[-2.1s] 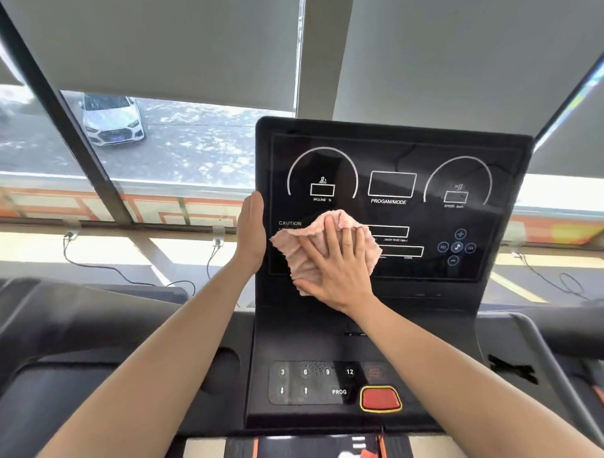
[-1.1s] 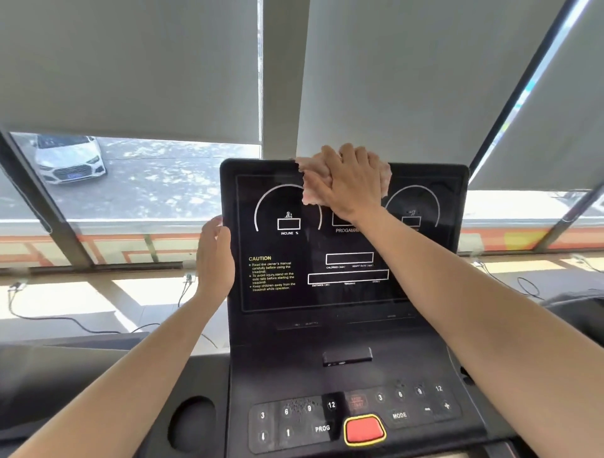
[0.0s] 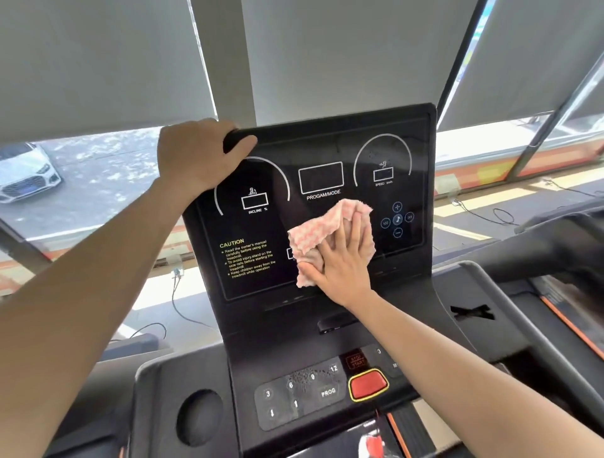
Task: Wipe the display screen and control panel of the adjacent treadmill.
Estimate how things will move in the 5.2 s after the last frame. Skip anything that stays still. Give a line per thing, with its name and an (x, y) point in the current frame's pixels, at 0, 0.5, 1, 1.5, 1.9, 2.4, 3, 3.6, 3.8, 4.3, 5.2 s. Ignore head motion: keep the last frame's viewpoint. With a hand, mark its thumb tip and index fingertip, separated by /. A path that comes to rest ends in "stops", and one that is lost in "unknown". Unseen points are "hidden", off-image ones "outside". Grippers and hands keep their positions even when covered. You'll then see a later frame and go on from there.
pink cleaning cloth: (330, 238) (338, 238) (334, 153) (348, 171) (357, 240) (366, 211) (382, 137) (395, 242) (397, 233) (402, 129) (416, 242)
left hand: (253, 135)/(235, 132) (252, 135)/(233, 134) (253, 135)/(233, 135) (252, 134)/(232, 134) (301, 127)/(282, 124) (307, 128)/(286, 122) (308, 128)/(288, 123) (307, 125)/(286, 119) (306, 126)/(287, 119) (309, 124)/(291, 133) (321, 118)/(293, 126)
right hand: (302, 260)/(318, 223) (304, 263)/(315, 228) (297, 171)/(307, 125) (319, 182)/(332, 142) (331, 250)/(344, 216) (337, 216)/(350, 183) (354, 131)/(372, 96) (375, 241)/(405, 219) (371, 232)/(396, 204) (376, 114)/(384, 90) (408, 243)/(420, 234)

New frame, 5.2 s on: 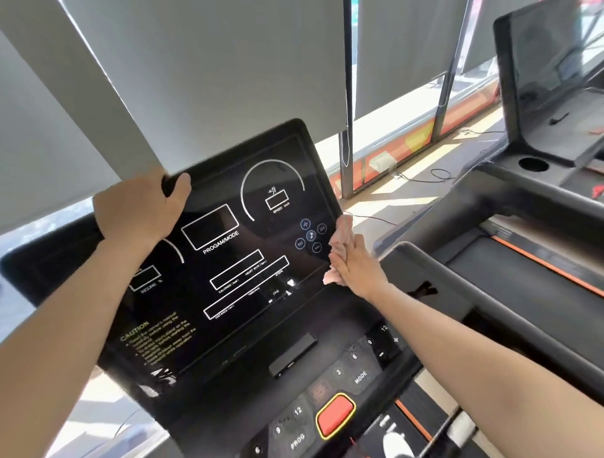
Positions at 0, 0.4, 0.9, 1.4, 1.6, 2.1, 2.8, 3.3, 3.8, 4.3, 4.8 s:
pink cleaning cloth: (341, 247) (361, 282) (340, 263) (310, 305) (290, 317) (229, 368) (179, 415) (204, 417) (246, 393) (317, 336) (374, 321)
left hand: (183, 171)/(162, 185) (184, 171)/(158, 184) (181, 173)/(155, 187) (183, 174)/(153, 183) (182, 175)/(154, 183) (177, 179)/(155, 179) (159, 237)/(137, 192) (143, 400)/(129, 374) (183, 451)/(159, 422) (181, 453)/(161, 428) (183, 457)/(164, 430)
right hand: (332, 252)/(343, 237) (374, 300)/(358, 271) (350, 290)/(332, 273) (309, 303)/(301, 308) (284, 324)/(276, 329) (226, 360)/(246, 371) (200, 421)/(176, 422) (239, 440)/(197, 441) (251, 438)/(237, 399) (325, 349)/(319, 319) (387, 310)/(386, 295)

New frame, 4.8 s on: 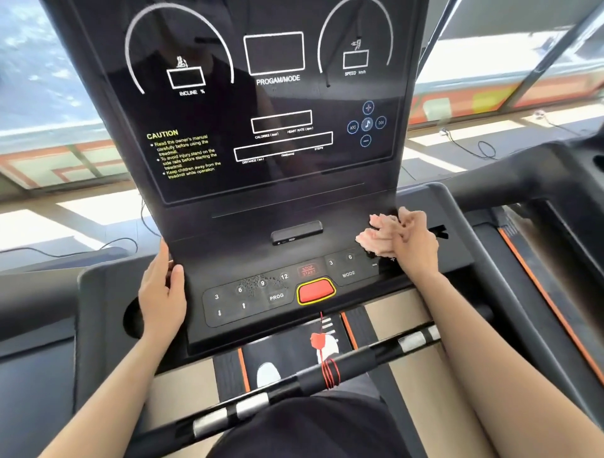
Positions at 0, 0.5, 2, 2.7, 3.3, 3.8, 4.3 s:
pink cleaning cloth: (381, 236) (356, 246) (243, 293) (347, 261) (407, 263) (338, 303) (238, 314)
left hand: (175, 269)/(163, 243) (174, 269)/(163, 242) (164, 340)/(157, 318) (234, 333)/(187, 311) (236, 334)/(185, 312) (228, 339)/(185, 314) (202, 375)/(181, 348)
right hand: (400, 231)/(405, 218) (347, 261)/(341, 239) (252, 315)/(239, 288) (346, 279)/(342, 254) (408, 281)/(398, 254) (363, 313)/(334, 302) (257, 329)/(236, 314)

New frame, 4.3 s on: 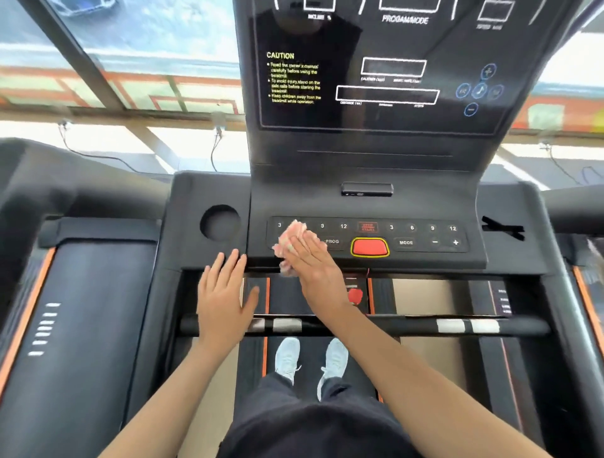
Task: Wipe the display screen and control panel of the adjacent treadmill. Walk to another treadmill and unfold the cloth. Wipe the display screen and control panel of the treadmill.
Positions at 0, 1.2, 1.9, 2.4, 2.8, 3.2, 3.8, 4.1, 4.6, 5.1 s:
pink cleaning cloth: (294, 246) outside outside outside outside outside outside outside outside outside
left hand: (253, 285)/(240, 258) outside outside outside outside outside outside outside outside outside
right hand: (308, 263)/(292, 245) outside outside outside outside outside outside outside outside outside

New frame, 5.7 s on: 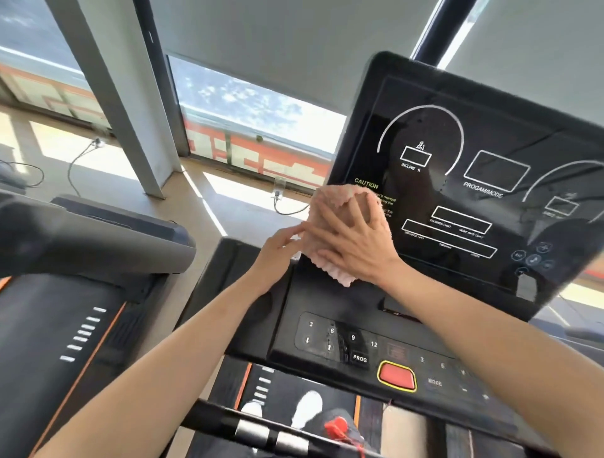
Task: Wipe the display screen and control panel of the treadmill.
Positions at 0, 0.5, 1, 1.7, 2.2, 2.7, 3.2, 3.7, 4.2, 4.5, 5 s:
pink cleaning cloth: (342, 229) (351, 211) (376, 150) (415, 111) (431, 137) (389, 206) (396, 202) (464, 132) (484, 159) (454, 216) (456, 215)
left hand: (304, 241)/(309, 225) (304, 257)/(305, 243) (303, 255)/(303, 243) (365, 79)/(370, 62) (378, 59)/(390, 53) (380, 62)/(389, 56) (379, 62)/(388, 55) (380, 58)/(390, 54) (469, 73)/(449, 72) stops
right hand: (320, 247)/(309, 215) (326, 228)/(317, 189) (346, 168)/(346, 118) (409, 104)/(427, 43) (403, 157)/(417, 101) (367, 240)/(366, 195) (376, 229)/(378, 187) (448, 141)/(474, 87) (448, 174)/(480, 130) (422, 231)/(447, 195) (419, 228)/(447, 193)

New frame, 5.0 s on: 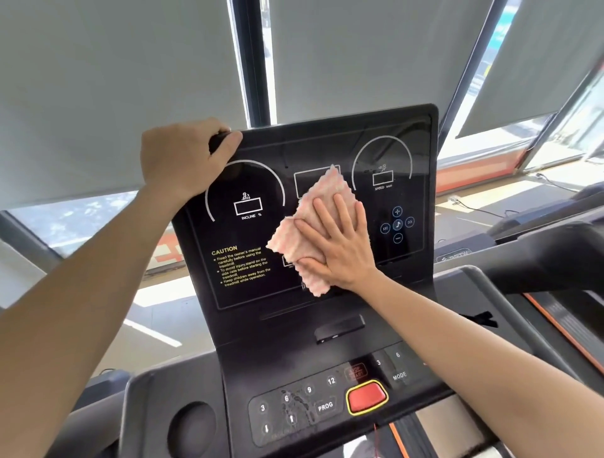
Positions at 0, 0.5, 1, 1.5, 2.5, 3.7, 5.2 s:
pink cleaning cloth: (318, 229) (316, 148) (358, 153) (370, 234) (401, 135) (411, 288) (288, 324)
left hand: (236, 128)/(225, 128) (237, 128)/(226, 129) (287, 125)/(279, 115) (280, 126)/(274, 116) (280, 125)/(274, 120) (276, 131)/(270, 114) (214, 334)/(198, 303)
right hand: (298, 256)/(300, 215) (300, 146)/(314, 106) (333, 159)/(362, 125) (352, 230)/(384, 209) (392, 105)/(424, 94) (404, 293)/(398, 265) (297, 351)/(286, 319)

